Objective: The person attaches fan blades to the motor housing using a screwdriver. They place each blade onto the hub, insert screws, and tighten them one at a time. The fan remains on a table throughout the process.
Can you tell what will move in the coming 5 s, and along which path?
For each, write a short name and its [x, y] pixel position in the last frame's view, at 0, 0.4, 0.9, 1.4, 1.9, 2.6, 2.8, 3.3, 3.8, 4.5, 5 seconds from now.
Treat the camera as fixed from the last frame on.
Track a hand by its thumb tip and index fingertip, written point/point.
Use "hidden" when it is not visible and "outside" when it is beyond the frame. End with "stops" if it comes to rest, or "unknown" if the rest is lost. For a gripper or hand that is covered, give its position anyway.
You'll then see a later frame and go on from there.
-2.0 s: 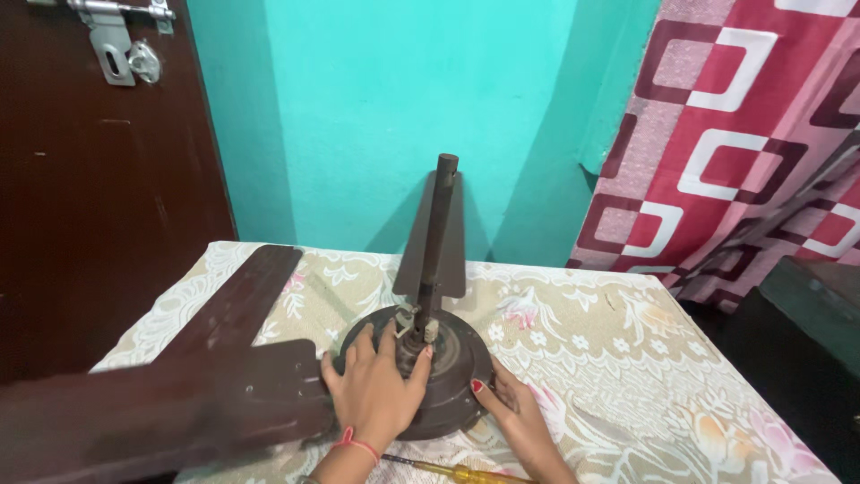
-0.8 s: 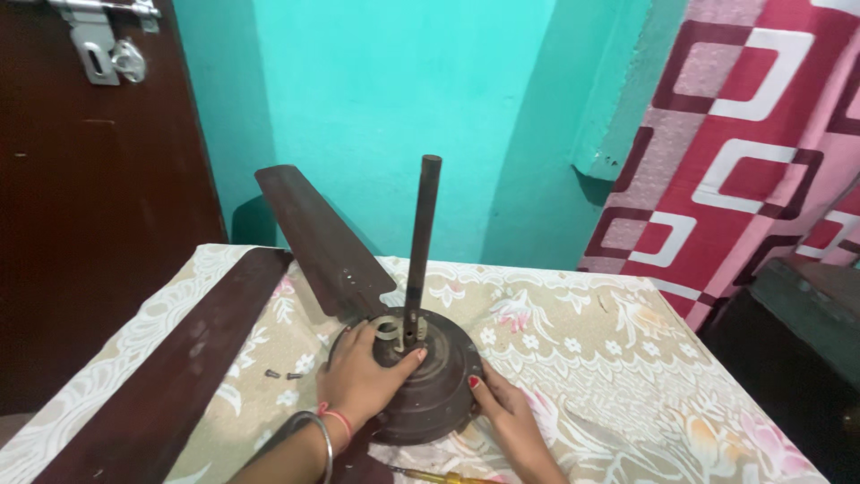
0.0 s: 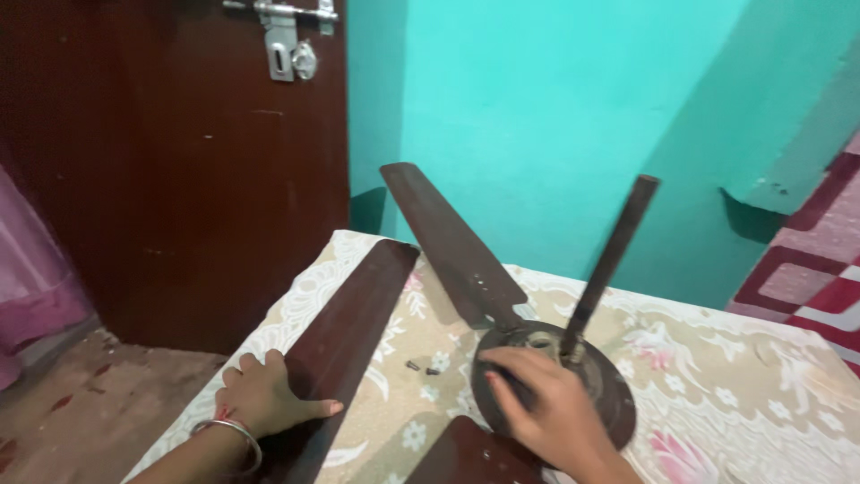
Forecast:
brown fan blade: [336, 356] [330, 347] [319, 356] [316, 329] [633, 314] outside outside outside outside outside [851, 468]
left hand: [338, 410]/[274, 368] [330, 417]/[261, 366] [286, 357]/[252, 378] [239, 328]/[214, 371] [475, 262]/[422, 288] [834, 413]/[803, 406] outside [638, 448]/[640, 413] outside [686, 453]/[694, 465] [688, 458]/[703, 475]
right hand: [498, 383]/[494, 358] [368, 427]/[375, 359] [367, 428]/[377, 349] [368, 353]/[327, 296] [532, 354]/[488, 296] [826, 460]/[800, 388] outside/[793, 403] outside/[794, 428] outside/[788, 444] outside/[767, 442] outside/[774, 438]

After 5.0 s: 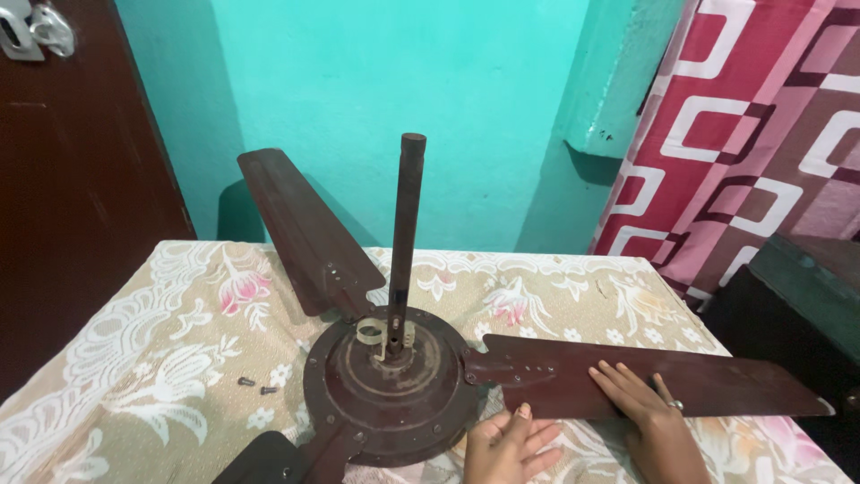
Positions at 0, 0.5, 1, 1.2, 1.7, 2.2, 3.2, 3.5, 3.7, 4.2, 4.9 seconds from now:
brown fan blade: [638, 383] [611, 382] [560, 385] [552, 381] [605, 385] [641, 382] [658, 386] [663, 392] [659, 391] [671, 395] [672, 395]
small dark screw: [269, 390] [269, 390] [269, 390] [310, 382] [410, 363] [503, 346] [477, 351] [478, 351] [474, 352] hidden hidden
yellow-handled screwdriver: hidden hidden hidden hidden hidden hidden hidden outside [546, 421] [618, 315] [560, 258]
left hand: [523, 407]/[540, 418] [535, 415]/[534, 406] [518, 438]/[521, 414] [505, 443]/[509, 420] [523, 452]/[529, 431] [549, 444]/[544, 429] outside/[540, 480] [505, 472]/[499, 464] [501, 445]/[496, 409] [509, 325]/[482, 281] [507, 270]/[490, 236]
right hand: [633, 425]/[593, 366] [617, 432]/[590, 368] [267, 383]/[253, 371] [232, 410]/[223, 398] [295, 385]/[285, 374] [513, 353]/[510, 339] [485, 357]/[482, 343] [487, 359]/[482, 346] [486, 362]/[481, 350] [486, 362]/[481, 356] [485, 360]/[487, 352]

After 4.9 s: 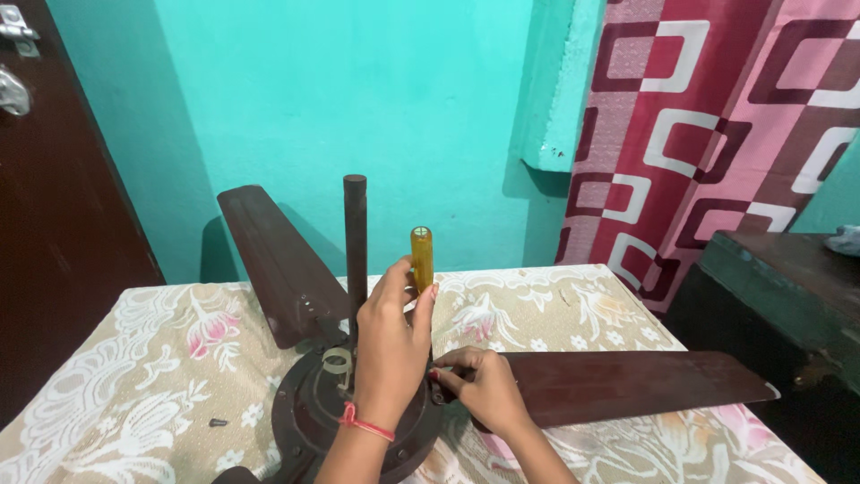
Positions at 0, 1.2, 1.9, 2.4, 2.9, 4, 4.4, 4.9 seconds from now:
yellow-handled screwdriver: [423, 273] [432, 268] [444, 261] [448, 262] [453, 265] [450, 261] [442, 267] [439, 270]
left hand: [429, 286]/[413, 256] [440, 283]/[424, 214] [449, 286]/[437, 212] [450, 290]/[444, 211] [456, 296]/[451, 213] [448, 296]/[451, 210] [447, 299]/[442, 210] [449, 296]/[438, 210]

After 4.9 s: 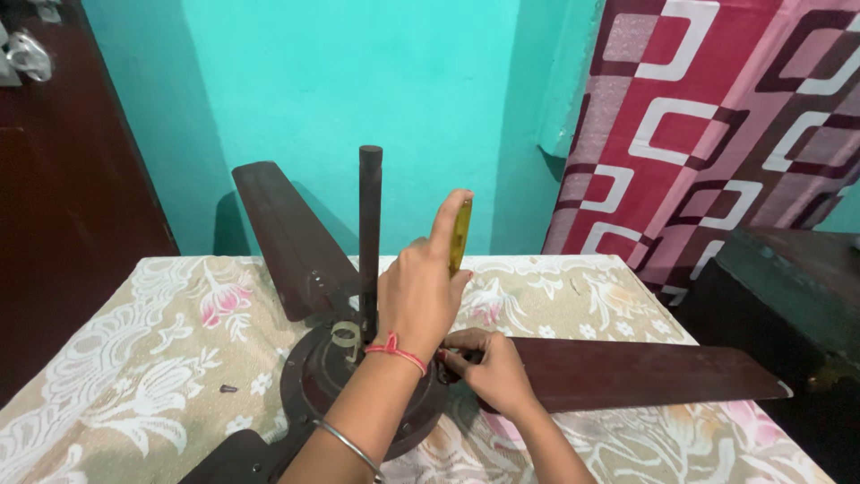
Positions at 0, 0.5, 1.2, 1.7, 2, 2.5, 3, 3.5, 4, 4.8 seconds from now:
right hand: [444, 357]/[439, 349] [445, 359]/[440, 346] [445, 358]/[441, 347] [446, 356]/[446, 345] [447, 356]/[443, 344] [447, 356]/[443, 345] [446, 356]/[442, 343] [448, 356]/[441, 342] [448, 355]/[444, 346] [459, 345]/[451, 336]

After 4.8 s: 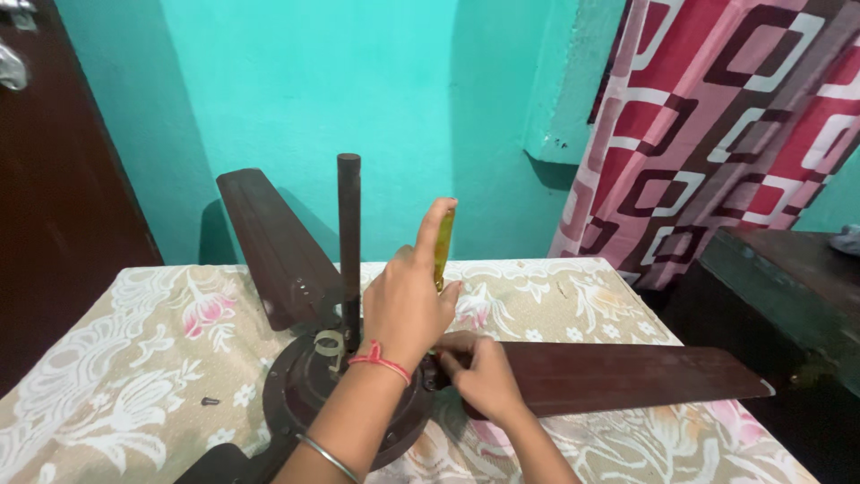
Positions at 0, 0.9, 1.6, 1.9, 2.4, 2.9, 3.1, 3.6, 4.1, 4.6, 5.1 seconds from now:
brown fan blade: [599, 378] [590, 376] [630, 361] [627, 363] stops
right hand: [443, 354]/[435, 345] [537, 375]/[529, 366] [538, 371]/[552, 354] stops

